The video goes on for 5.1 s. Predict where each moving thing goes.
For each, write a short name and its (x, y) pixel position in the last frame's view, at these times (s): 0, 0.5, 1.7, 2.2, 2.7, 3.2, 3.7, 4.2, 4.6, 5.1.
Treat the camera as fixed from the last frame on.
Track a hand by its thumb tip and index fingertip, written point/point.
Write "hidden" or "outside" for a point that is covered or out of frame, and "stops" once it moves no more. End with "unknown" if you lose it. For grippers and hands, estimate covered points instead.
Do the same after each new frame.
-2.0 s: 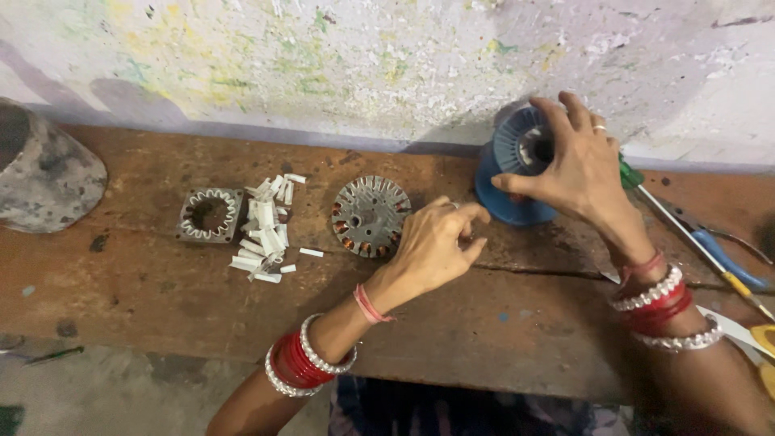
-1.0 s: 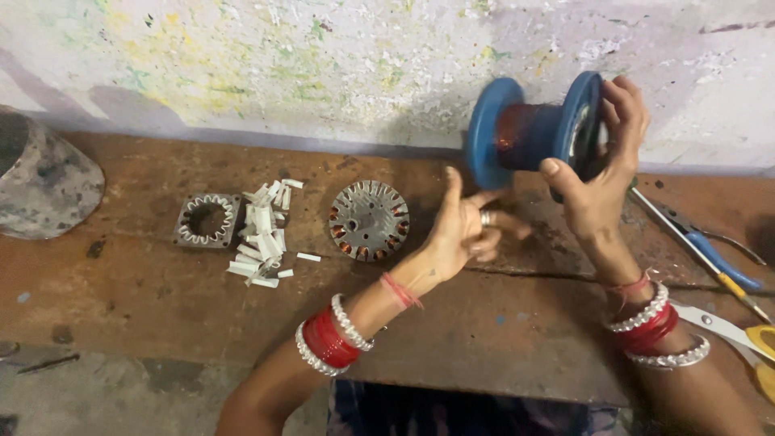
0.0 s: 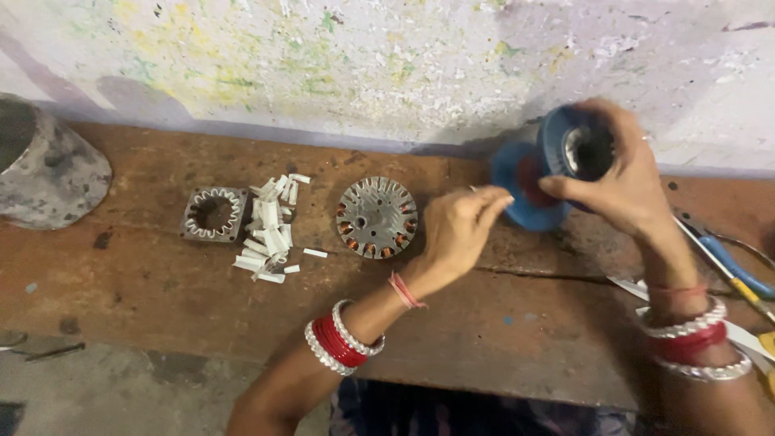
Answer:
blue spool of copper wire: (551, 166) (552, 154) (531, 166) stops
left hand: (506, 200)/(505, 194) (482, 197)/(471, 198) (489, 206)/(488, 192) (492, 166)/(486, 145) (377, 173)/(377, 177) (417, 182)/(414, 179) (405, 182)/(402, 181) (385, 175)/(385, 176) (396, 174)/(391, 172) (409, 198)/(399, 191)
right hand: (546, 183)/(580, 104) (672, 121)/(584, 102) (582, 146)/(571, 150) (538, 176)/(529, 168) (438, 227)/(430, 211) (439, 231)/(436, 220) (439, 227)/(439, 219) (452, 221)/(451, 200) (422, 227)/(413, 200) (427, 208)/(423, 200)

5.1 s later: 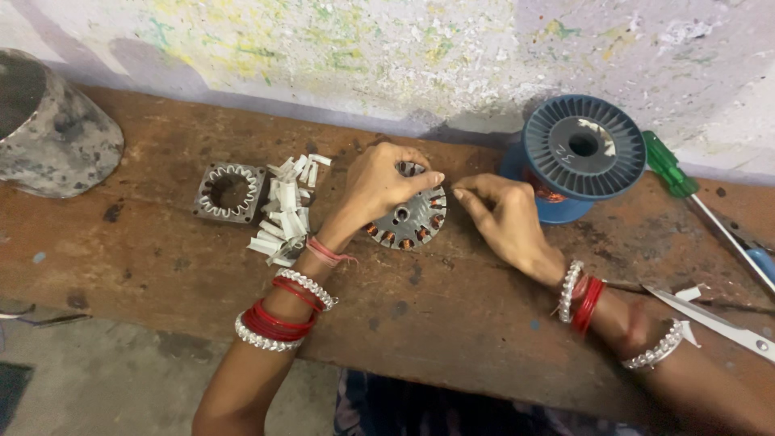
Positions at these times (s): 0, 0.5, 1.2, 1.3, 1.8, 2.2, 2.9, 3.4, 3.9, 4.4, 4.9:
right hand: (459, 193)/(454, 184) (470, 208)/(458, 212) (464, 205)/(460, 196) (463, 204)/(467, 201) (496, 200)/(497, 203) (492, 228)/(508, 232) (448, 215)/(447, 195) (479, 204)/(460, 192) (481, 200)/(469, 204) (462, 197)/(448, 180) (456, 206)/(455, 198)

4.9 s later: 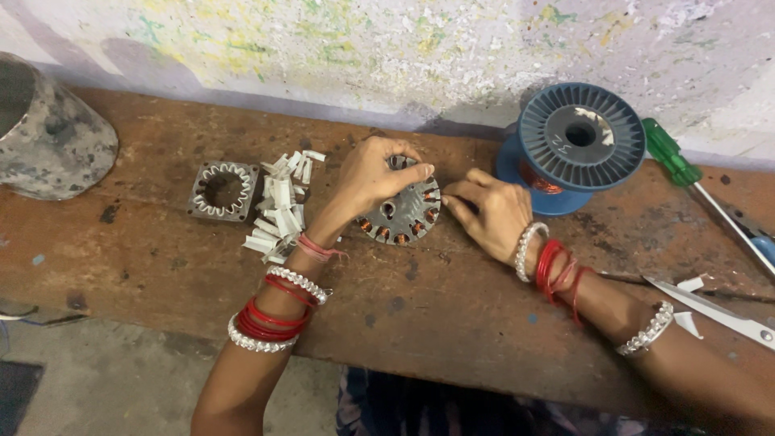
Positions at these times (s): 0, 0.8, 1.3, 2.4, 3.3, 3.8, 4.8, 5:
round metal stator with shaft and copper coils: (400, 202) (398, 201) (393, 200) (393, 200) (392, 202) (392, 184) (387, 179) (386, 178)
left hand: (429, 174)/(419, 166) (429, 172)/(420, 164) (424, 166)/(408, 167) (424, 167)/(407, 164) (430, 163)/(403, 172) (430, 157)/(404, 154) (411, 162)/(409, 154) (413, 154)/(411, 144)
right hand: (450, 200)/(450, 191) (458, 188)/(464, 188) (468, 186)/(481, 189) (447, 194)/(448, 183) (450, 194)/(451, 186) (452, 177)/(456, 170) (483, 161)/(484, 163) (494, 162)/(502, 154)

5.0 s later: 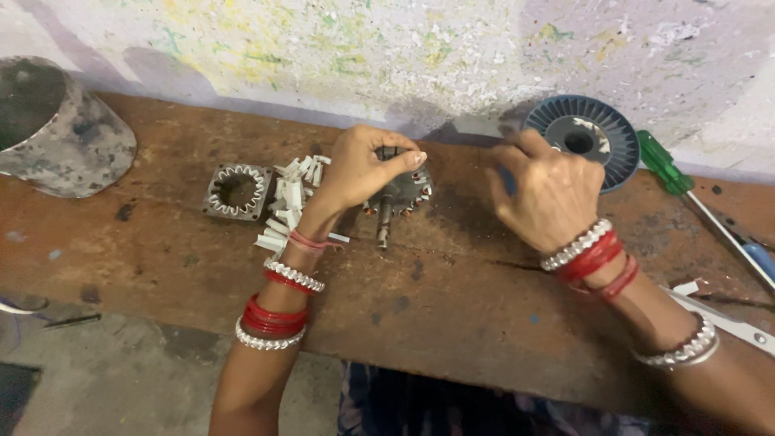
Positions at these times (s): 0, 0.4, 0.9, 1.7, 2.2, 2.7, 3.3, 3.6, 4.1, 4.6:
blue spool of copper wire: (576, 153) (576, 153) (576, 153) (584, 163) (697, 194) (733, 191) stops
round metal stator with shaft and copper coils: (394, 182) (394, 179) (412, 182) (425, 186) (467, 190) (466, 189) (463, 178) stops
left hand: (420, 160)/(418, 150) (424, 170)/(423, 151) (433, 173)/(434, 155) (449, 179)/(448, 160) (491, 189)/(493, 170) (485, 186)/(488, 163) (476, 170)/(480, 151) (476, 174)/(478, 151) (475, 182)/(479, 160) (473, 179)/(475, 158)
right hand: (497, 169)/(505, 161) (440, 189)/(434, 152) (463, 185)/(463, 169) (515, 165)/(521, 135) (643, 182)/(629, 158) (520, 180)/(516, 159) (531, 153)/(521, 152) (522, 143)/(515, 144) (541, 128)/(539, 104) (513, 169)/(498, 159)

